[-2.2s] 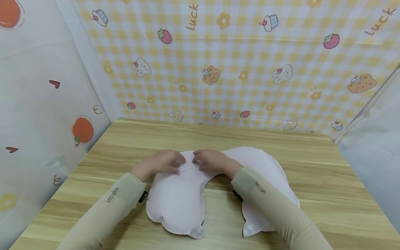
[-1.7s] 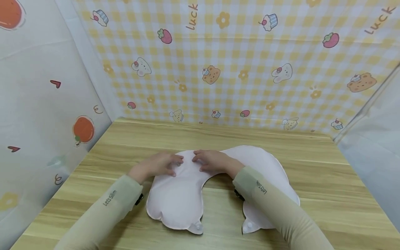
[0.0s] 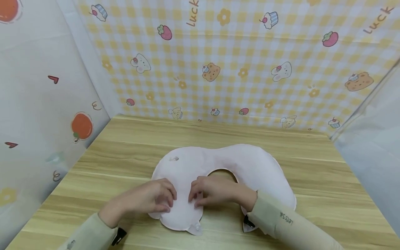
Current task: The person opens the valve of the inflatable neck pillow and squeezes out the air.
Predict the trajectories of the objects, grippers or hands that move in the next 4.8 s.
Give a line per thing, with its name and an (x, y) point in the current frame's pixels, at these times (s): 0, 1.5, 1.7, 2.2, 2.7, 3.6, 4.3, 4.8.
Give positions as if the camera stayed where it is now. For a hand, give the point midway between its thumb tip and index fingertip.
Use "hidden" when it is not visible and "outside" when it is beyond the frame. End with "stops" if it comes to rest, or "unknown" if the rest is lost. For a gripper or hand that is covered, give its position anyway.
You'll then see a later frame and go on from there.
left hand: (168, 212) (162, 210) (162, 209) (163, 209) (162, 206) (162, 205) (164, 197) (168, 184)
right hand: (190, 207) (190, 205) (186, 212) (184, 214) (184, 208) (183, 195) (186, 181) (187, 178)

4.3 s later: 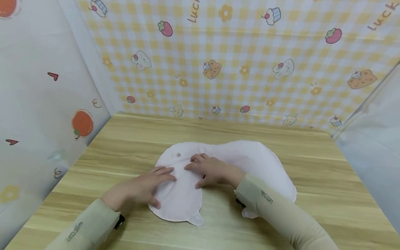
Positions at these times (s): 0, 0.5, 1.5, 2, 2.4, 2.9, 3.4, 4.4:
left hand: (165, 195) (168, 182) (161, 173) (172, 153) (180, 154) (173, 155) stops
right hand: (187, 179) (187, 176) (184, 166) (198, 151) (199, 156) (193, 155) (187, 157) (180, 158)

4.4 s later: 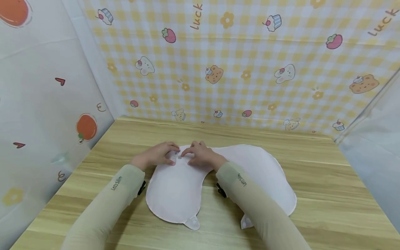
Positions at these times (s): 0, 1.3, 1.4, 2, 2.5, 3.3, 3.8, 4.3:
left hand: (174, 158) (180, 158) (178, 158) (175, 159) (175, 159) (165, 160) (161, 163) (180, 173)
right hand: (182, 161) (194, 156) (193, 157) (188, 160) (183, 163) (183, 163) (197, 163) (198, 174)

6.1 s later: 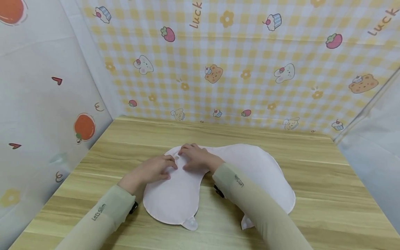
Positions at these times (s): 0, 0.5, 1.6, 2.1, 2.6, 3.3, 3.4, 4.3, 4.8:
left hand: (170, 175) (167, 173) (159, 209) (156, 207) (156, 205) (156, 203) (156, 203) (158, 202) (158, 197)
right hand: (178, 162) (179, 159) (178, 217) (175, 207) (175, 196) (170, 210) (169, 208) (169, 194) (171, 187)

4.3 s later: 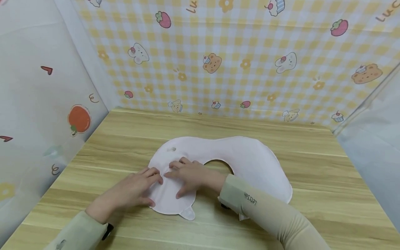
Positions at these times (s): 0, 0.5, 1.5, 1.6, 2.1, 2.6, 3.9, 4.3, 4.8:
left hand: (156, 196) (156, 191) (157, 184) (158, 183) (162, 174) (169, 169) (162, 154) (172, 148) (171, 154)
right hand: (167, 187) (169, 180) (176, 167) (177, 165) (177, 155) (183, 157) (215, 147) (250, 162) (242, 173)

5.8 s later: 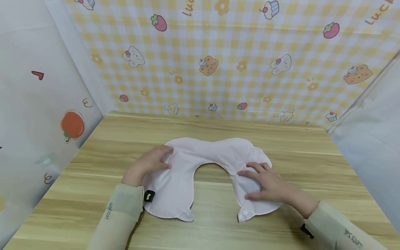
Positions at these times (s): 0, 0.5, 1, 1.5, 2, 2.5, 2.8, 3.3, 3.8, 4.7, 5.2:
right hand: (239, 187) (240, 188) (241, 188) (241, 188) (241, 188) (241, 188) (241, 188) (243, 184) (246, 200) (242, 196) (241, 194)

